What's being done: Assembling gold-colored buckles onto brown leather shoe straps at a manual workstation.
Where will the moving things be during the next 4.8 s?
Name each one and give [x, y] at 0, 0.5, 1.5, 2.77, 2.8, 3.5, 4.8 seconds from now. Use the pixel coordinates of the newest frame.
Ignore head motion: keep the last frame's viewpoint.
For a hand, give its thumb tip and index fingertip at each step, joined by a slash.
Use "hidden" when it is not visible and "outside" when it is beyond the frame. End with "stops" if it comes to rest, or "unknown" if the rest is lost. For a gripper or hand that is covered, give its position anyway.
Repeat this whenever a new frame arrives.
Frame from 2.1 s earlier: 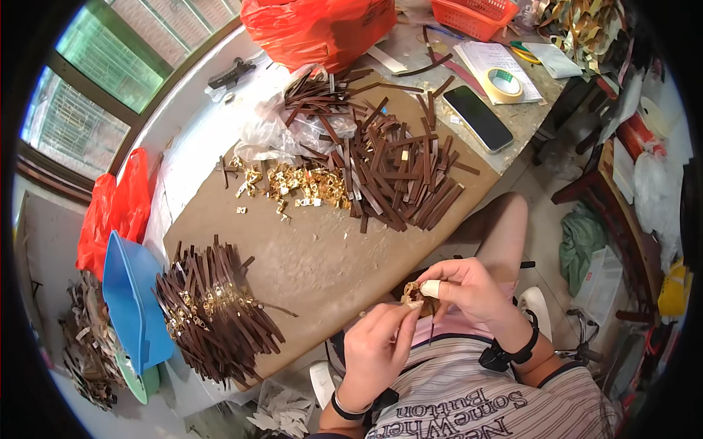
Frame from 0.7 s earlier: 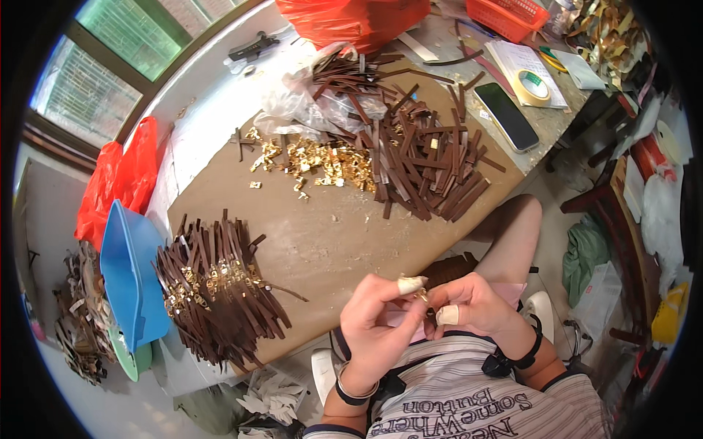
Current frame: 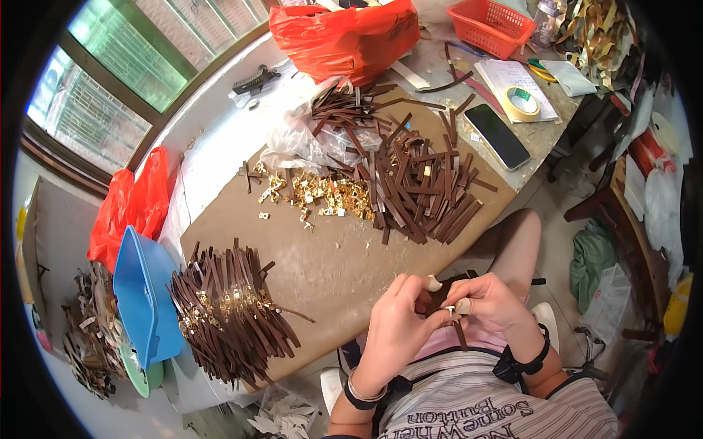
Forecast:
gold buckle: [450, 311] hidden hidden [475, 293] [476, 292] [467, 308] [445, 302]
brown leather strap: hidden hidden hidden [449, 305] [453, 303] [428, 290] hidden
left hand: [443, 305]/[430, 287] [375, 220]/[363, 227] unknown
right hand: [455, 303]/[444, 303] [444, 308]/[430, 295] [444, 298]/[438, 279] [486, 299]/[485, 291] [487, 297]/[485, 289] [481, 306]/[477, 302] [465, 305]/[468, 297]

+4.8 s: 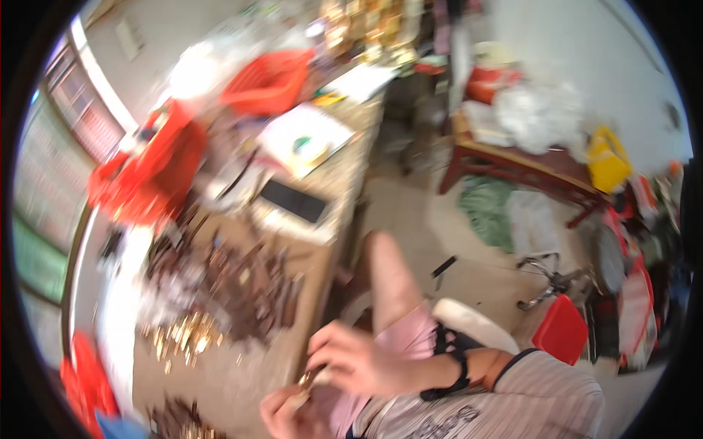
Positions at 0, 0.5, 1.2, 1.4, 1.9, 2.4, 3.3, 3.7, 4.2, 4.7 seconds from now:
gold buckle: [306, 379] [323, 375] [322, 383] [323, 384] [292, 388] outside hidden hidden hidden hidden
brown leather strap: hidden [309, 355] [339, 388] [337, 389] hidden hidden hidden hidden hidden hidden
brown leather strap: hidden hidden [271, 363] [278, 375] [256, 367] hidden hidden hidden hidden hidden
gold buckle: hidden hidden hidden hidden hidden hidden [205, 290] [280, 316] [268, 353] [278, 367]
brown leather strap: hidden hidden hidden hidden hidden hidden hidden [254, 367] [275, 383] [280, 390]
left hand: [313, 389]/[305, 391] [313, 377]/[317, 378] [315, 380]/[305, 381] [320, 385]/[306, 388] [291, 396]/[281, 396] outside [256, 323]/[250, 329] [258, 368]/[265, 365] [272, 383]/[274, 376] [278, 389]/[275, 382]
right hand: [325, 373]/[322, 367] [332, 370]/[324, 374] [342, 385]/[336, 385] [343, 388]/[338, 388] [313, 397]/[312, 399] [218, 337]/[213, 333] [213, 280]/[208, 283] [279, 311]/[274, 316] [276, 358]/[270, 356] [283, 376]/[277, 372]

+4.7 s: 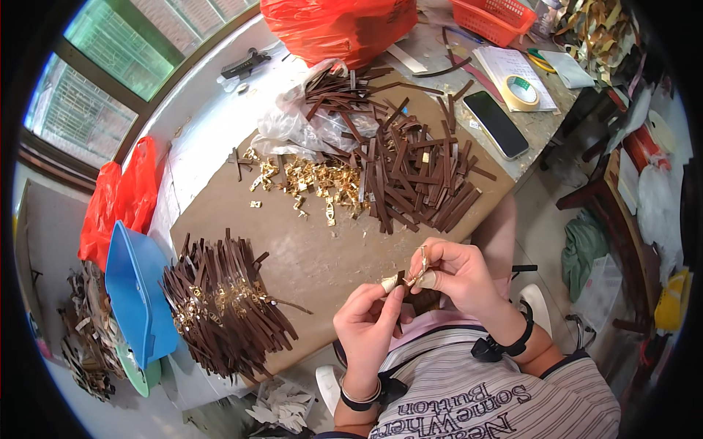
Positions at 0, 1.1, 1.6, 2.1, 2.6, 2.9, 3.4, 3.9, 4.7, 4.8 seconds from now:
gold buckle: [421, 267] [430, 285] [444, 286] [434, 298] [405, 292] [409, 295] [412, 303] [413, 307] [478, 269] [479, 270]
brown leather strap: [400, 292] [424, 307] [433, 303] [435, 312] [436, 320] [428, 309] [428, 316] [447, 306] [474, 289] [475, 288]
left hand: [400, 290]/[398, 281] [422, 315]/[411, 309] [431, 311]/[418, 305] [417, 313]/[407, 292] [414, 297]/[397, 270] [411, 294]/[390, 264] [414, 303]/[387, 269] [413, 309]/[387, 277] [382, 210]/[373, 207] [371, 194]/[361, 196]
right hand: [419, 279]/[416, 272] [436, 300]/[428, 291] [440, 299]/[439, 292] [438, 289]/[421, 294] [436, 299]/[417, 302] [432, 308]/[420, 306] [435, 316]/[427, 317] [436, 313]/[427, 319] [477, 269]/[470, 264] [479, 267]/[473, 262]

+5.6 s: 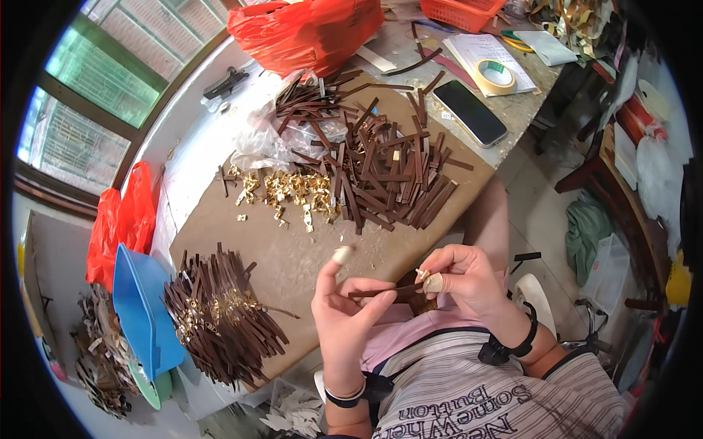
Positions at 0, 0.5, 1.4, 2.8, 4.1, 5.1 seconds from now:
gold buckle: [422, 275] [416, 302] [416, 306] [395, 305] [194, 309] hidden
brown leather strap: [384, 292] [362, 291] [405, 312] [356, 266] hidden hidden
left hand: [391, 291]/[371, 261] [387, 295]/[389, 287] [411, 313]/[400, 306] [389, 306]/[382, 302] [201, 317]/[194, 315] [359, 231]/[354, 234]
right hand: [427, 287]/[425, 276] [431, 297]/[422, 300] [431, 299]/[426, 296] [415, 318]/[408, 314] [323, 241]/[321, 233] [435, 254]/[417, 228]

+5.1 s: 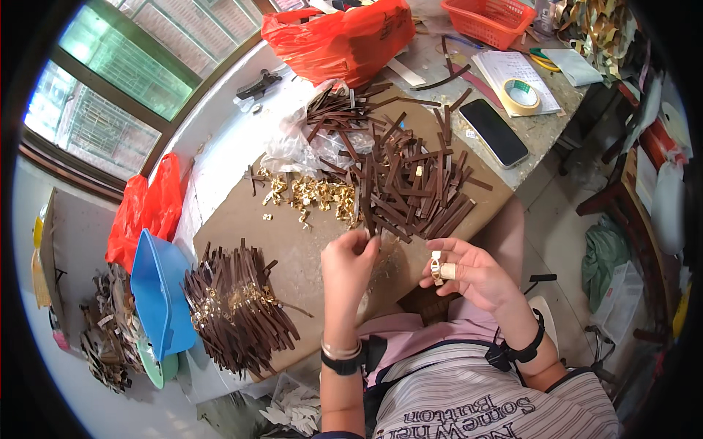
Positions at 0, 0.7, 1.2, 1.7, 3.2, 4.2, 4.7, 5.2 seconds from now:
gold buckle: [436, 268] [416, 309] [404, 319] [413, 317] [408, 304] [400, 303] [394, 303] [428, 306]
brown leather strap: [368, 223] [387, 287] [369, 303] [369, 310] [405, 328] [409, 318] [405, 318] [431, 338]
left hand: [375, 241]/[371, 243] [391, 302]/[395, 296] [390, 312]/[390, 302] [392, 316]/[391, 306] [394, 311]/[394, 303] [399, 307]/[387, 290] [396, 309]/[382, 296] [419, 306]/[398, 269]
right hand: [445, 269]/[430, 243] [418, 311]/[412, 297] [425, 317]/[412, 317] [427, 312]/[421, 311] [413, 318]/[402, 316] [419, 320]/[416, 320] [414, 319]/[407, 324] [429, 300]/[417, 296]

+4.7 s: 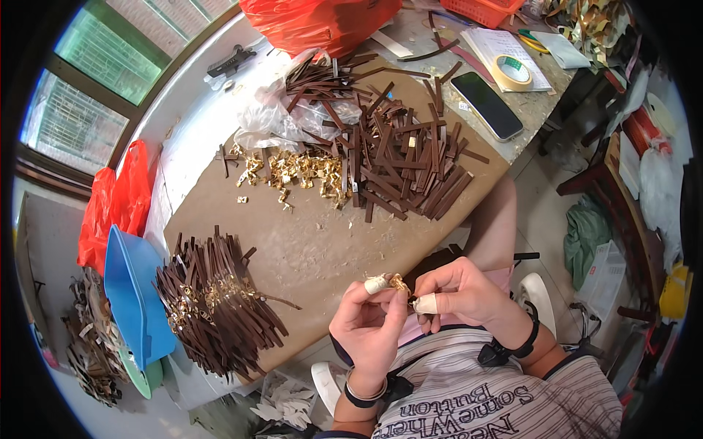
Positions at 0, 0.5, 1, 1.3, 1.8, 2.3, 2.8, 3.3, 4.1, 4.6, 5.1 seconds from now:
gold buckle: [400, 286] [436, 287] [440, 273] [426, 272] [425, 274] [420, 303] [424, 311] [418, 306] [417, 314] [403, 290] [396, 287]
brown leather strap: [413, 302] [442, 322] [442, 310] [445, 308] hidden hidden hidden hidden hidden hidden [419, 307]
brown leather strap: hidden hidden [350, 185] [374, 238] [376, 291] [368, 300] [369, 321] [370, 330] [394, 326] [365, 297] [339, 270]
left hand: [403, 293]/[387, 278] [426, 287]/[398, 248] [361, 198]/[348, 207] [374, 267]/[369, 267] [382, 298]/[374, 284] [391, 295]/[388, 288] [404, 309]/[394, 306] [405, 316]/[398, 306] [412, 315]/[398, 311] [406, 316]/[407, 320] [403, 295]/[402, 287]
right hand: [424, 302]/[415, 309] [438, 281]/[423, 277] [447, 273]/[442, 272] [436, 275]/[430, 274] [432, 279]/[422, 271] [441, 291]/[426, 294] [451, 297]/[434, 302] [453, 297]/[435, 297] [439, 304]/[427, 302] [428, 296]/[416, 293] [427, 310]/[411, 305]

